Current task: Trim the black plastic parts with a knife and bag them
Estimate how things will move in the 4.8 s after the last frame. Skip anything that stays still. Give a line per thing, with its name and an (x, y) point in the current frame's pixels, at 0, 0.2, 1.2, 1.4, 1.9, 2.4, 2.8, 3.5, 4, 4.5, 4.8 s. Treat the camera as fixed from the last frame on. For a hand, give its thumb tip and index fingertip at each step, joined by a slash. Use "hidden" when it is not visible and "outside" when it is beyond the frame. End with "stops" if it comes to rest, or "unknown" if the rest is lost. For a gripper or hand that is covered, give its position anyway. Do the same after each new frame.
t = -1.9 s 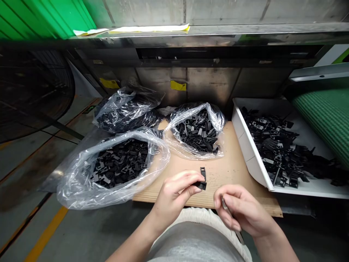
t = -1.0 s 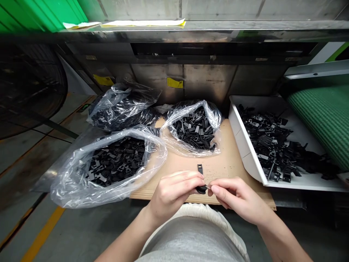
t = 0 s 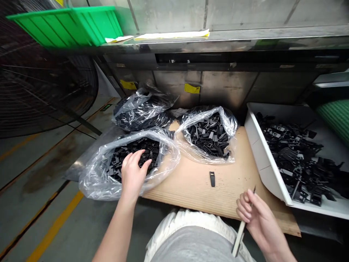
utility knife: (243, 224) (242, 220) (234, 190) (225, 191) (252, 180) (243, 204) (240, 205) (231, 210) (238, 208) (247, 203) (231, 190)
flat black slotted plastic part: (212, 179) (212, 179) (213, 182) (216, 181) (213, 184) (219, 190) (217, 191) (209, 181) (212, 184) (218, 195) (216, 184)
left hand: (153, 159)/(152, 152) (206, 175)/(201, 177) (212, 186)/(218, 183) (215, 186)/(219, 182) (212, 191)/(218, 187) (214, 183)/(217, 176) (214, 182)/(213, 181) (215, 183)/(209, 174) (222, 187)/(212, 184) (228, 200)/(234, 183) (220, 190)/(225, 178)
right hand: (246, 192)/(247, 204) (240, 195)/(234, 195) (237, 197)/(227, 186) (232, 201)/(223, 190) (253, 185)/(244, 180) (228, 180)/(228, 189) (226, 186)/(223, 192) (221, 202)/(217, 195) (221, 196)/(220, 198) (230, 188)/(225, 189) (235, 198)/(226, 184)

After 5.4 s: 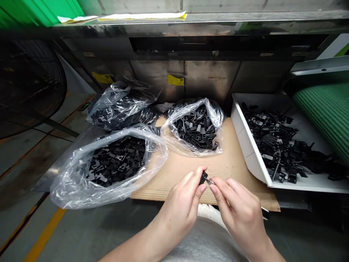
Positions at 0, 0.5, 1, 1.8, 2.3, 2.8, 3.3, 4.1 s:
utility knife: (234, 198) (226, 176) (220, 181) (236, 203) (235, 200) (229, 171) (225, 187) (217, 187)
flat black slotted plastic part: (203, 178) (203, 181) (202, 186) (203, 181) (201, 178) (202, 181) (198, 188) (203, 179)
left hand: (204, 186)/(209, 168) (204, 192)/(209, 172) (205, 193)/(212, 173) (203, 189)/(207, 172) (202, 186)/(204, 169) (203, 188)/(208, 172) (205, 187)/(203, 184) (200, 181)/(205, 182)
right hand: (213, 191)/(208, 184) (230, 182)/(222, 181) (203, 180)/(201, 182) (214, 191)/(208, 189) (213, 189)/(207, 187) (229, 177)/(222, 172) (210, 179)/(208, 188) (222, 194)/(212, 187)

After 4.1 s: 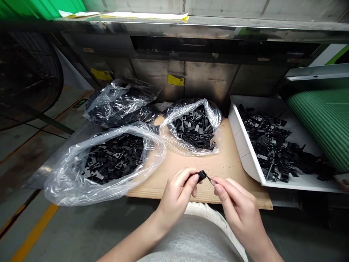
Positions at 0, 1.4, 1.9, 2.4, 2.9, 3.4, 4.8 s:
utility knife: (214, 183) (216, 173) (210, 193) (209, 189) (211, 180) (217, 185) (303, 126)
flat black slotted plastic part: (200, 176) (202, 183) (198, 185) (194, 185) (196, 186) (201, 186) hidden
left hand: (198, 177)/(203, 179) (199, 181)/(205, 187) (197, 175)/(198, 192) (194, 175)/(195, 191) (196, 177)/(198, 191) (202, 176)/(197, 194) (183, 176)/(185, 176)
right hand: (218, 190)/(209, 184) (219, 175)/(212, 180) (212, 200)/(203, 197) (212, 194)/(203, 194) (211, 183)/(205, 186) (206, 176)/(205, 186) (301, 118)/(301, 117)

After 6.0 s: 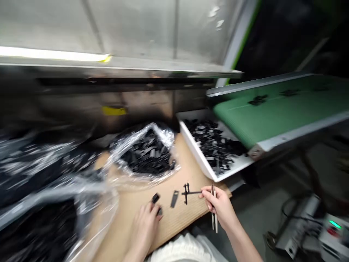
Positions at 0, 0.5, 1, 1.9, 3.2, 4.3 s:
utility knife: (214, 207) (219, 199) (225, 189) (188, 218) (177, 210) (169, 229)
black plastic hooked clip: (159, 211) hidden hidden (160, 221) (156, 213) (158, 228)

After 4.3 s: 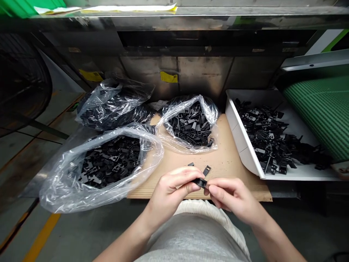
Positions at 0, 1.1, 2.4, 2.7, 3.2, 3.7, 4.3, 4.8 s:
utility knife: (209, 188) (214, 187) (211, 201) (228, 186) (222, 176) (215, 183) (232, 198) (232, 197)
black plastic hooked clip: (200, 183) (201, 184) (202, 177) (200, 174) (202, 174) (201, 176) (200, 199) (198, 205)
left hand: (201, 185)/(208, 183) (203, 189)/(209, 189) (201, 181)/(209, 177) (202, 179)/(206, 175) (201, 178)/(208, 176) (196, 176)/(206, 175) (198, 178)/(196, 198) (200, 181)/(197, 203)
right hand: (208, 189)/(210, 207) (216, 191)/(208, 184) (212, 192)/(215, 213) (214, 179)/(210, 175) (220, 176)/(213, 175) (217, 191)/(208, 183) (213, 204)/(203, 198) (214, 207)/(205, 202)

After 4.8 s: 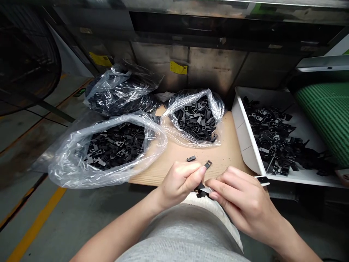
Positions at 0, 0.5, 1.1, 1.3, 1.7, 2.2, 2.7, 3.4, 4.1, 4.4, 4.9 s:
utility knife: (234, 186) (227, 179) (226, 201) (223, 178) (233, 173) (239, 172) (233, 162) (205, 166) (200, 170) (184, 190) (204, 162)
black plastic hooked clip: (201, 191) (193, 179) hidden hidden hidden hidden hidden hidden hidden hidden hidden
black plastic buckle part: (191, 159) (191, 158) (192, 157) (198, 157) (226, 165) (242, 164) (210, 154) (178, 164) (188, 165) (187, 152) (190, 158)
left hand: (204, 169)/(200, 189) (190, 158)/(191, 174) (194, 157)/(192, 156) (202, 161)/(202, 159) (224, 171)/(224, 173) (227, 170)/(235, 165) (204, 162)/(209, 163) (185, 155)/(188, 177) (190, 156)/(194, 174) (189, 148)/(186, 164) (192, 151)/(188, 166)
right hand: (216, 194)/(207, 189) (226, 186)/(216, 177) (224, 181)/(217, 177) (225, 182)/(218, 176) (236, 180)/(225, 171) (244, 180)/(232, 173) (232, 165)/(224, 164) (208, 172)/(199, 168) (202, 170)/(203, 188) (192, 180)/(198, 198) (195, 162)/(203, 170)

